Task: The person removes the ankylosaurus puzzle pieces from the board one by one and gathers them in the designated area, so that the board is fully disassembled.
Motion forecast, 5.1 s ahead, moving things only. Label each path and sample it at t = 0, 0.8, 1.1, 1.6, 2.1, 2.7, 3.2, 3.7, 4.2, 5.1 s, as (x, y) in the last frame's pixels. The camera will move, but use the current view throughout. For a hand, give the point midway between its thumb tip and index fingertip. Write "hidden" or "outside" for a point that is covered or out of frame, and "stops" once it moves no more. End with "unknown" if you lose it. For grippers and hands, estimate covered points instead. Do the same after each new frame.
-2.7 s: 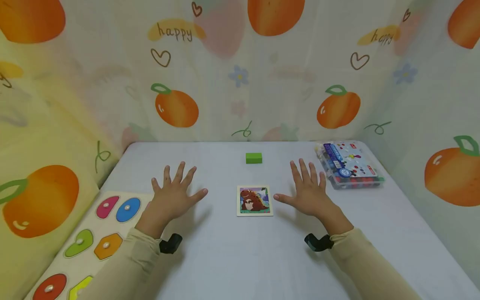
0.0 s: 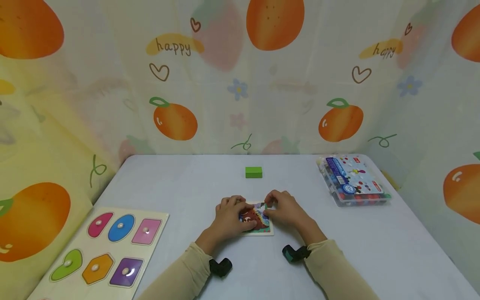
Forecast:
white and green corner puzzle piece: (262, 207) (264, 207) (274, 207) (315, 212) stops
pink and brown edge puzzle piece: (254, 207) (254, 207) (254, 207) (254, 207) (254, 207) (254, 207) (254, 207) (251, 208) (251, 209) (292, 211)
left hand: (251, 213) (250, 213) (250, 213) (250, 213) (249, 213) (242, 216) stops
right hand: (260, 207) (261, 208) (273, 207) (312, 212) (310, 213) (257, 211) (253, 210) (252, 210) (252, 208) (294, 211)

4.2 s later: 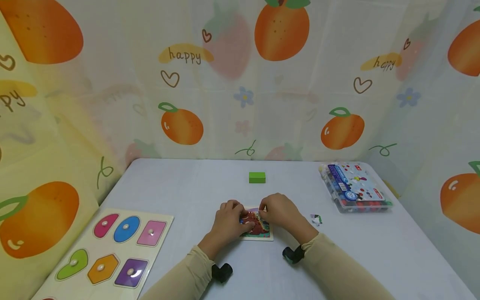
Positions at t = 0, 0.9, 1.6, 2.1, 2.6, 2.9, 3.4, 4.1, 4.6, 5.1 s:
pink and brown edge puzzle piece: (255, 212) (295, 215) stops
pink and red corner puzzle piece: hidden hidden (243, 213) (243, 213) (245, 214) (245, 214) (256, 208) (278, 212) (277, 212) hidden
left hand: (245, 220) (245, 217) (240, 221) (237, 224) (238, 225) (238, 225) (237, 225) (236, 222) (233, 222) (245, 223)
right hand: (256, 212) (297, 216) (274, 213) (243, 212) (243, 212) (243, 212) (254, 207) (276, 209) (271, 208) (254, 223)

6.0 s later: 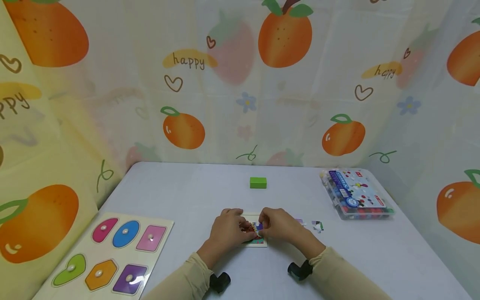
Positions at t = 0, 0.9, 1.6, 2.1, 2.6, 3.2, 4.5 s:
purple and brown edge puzzle piece: (258, 227) (305, 238) (320, 243) stops
brown center puzzle piece: (247, 227) (247, 227) (247, 227) (247, 227) (247, 227) (246, 229) (301, 243)
left hand: (248, 231) (249, 230) (249, 229) (241, 228) (237, 230) stops
right hand: (256, 227) (302, 237) (316, 242) (268, 228) (248, 226) (247, 226) (300, 240)

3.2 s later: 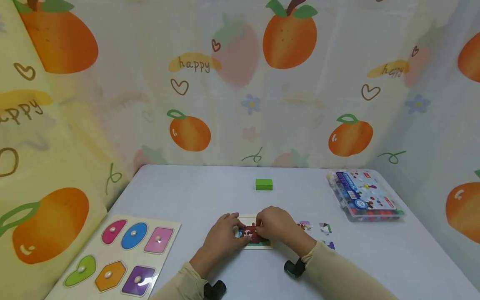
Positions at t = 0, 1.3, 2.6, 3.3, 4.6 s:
brown center puzzle piece: (253, 230) (308, 245) stops
blue and brown edge puzzle piece: (241, 232) (241, 232) (241, 232) (244, 231) (287, 245)
right hand: (253, 228) (307, 242) (246, 230) (246, 232) (288, 246)

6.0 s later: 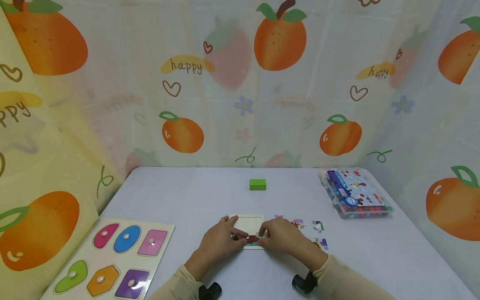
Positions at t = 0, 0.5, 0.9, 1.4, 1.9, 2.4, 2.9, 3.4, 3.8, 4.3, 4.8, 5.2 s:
teal and brown corner puzzle piece: (258, 241) (258, 240) (259, 240) (312, 257) (329, 265) (328, 267) hidden hidden hidden hidden hidden hidden
brown and green edge puzzle piece: (250, 241) (250, 241) (250, 241) (250, 241) (250, 241) (250, 241) (250, 241) (247, 241) (247, 240) (269, 240) (306, 267) (305, 269)
right hand: (254, 239) (256, 240) (256, 241) (307, 258) (325, 266) (297, 251) (253, 240) (248, 242) (249, 241) (270, 240) (308, 267) (306, 269)

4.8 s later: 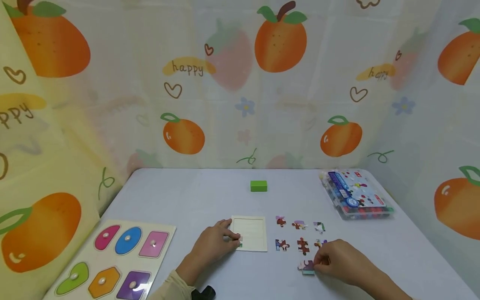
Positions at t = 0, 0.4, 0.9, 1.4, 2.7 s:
green and pink corner puzzle piece: (239, 242) (239, 242) (239, 242) (237, 241) (268, 247)
right hand: (309, 268) (307, 269) (253, 244) (235, 240) (265, 250)

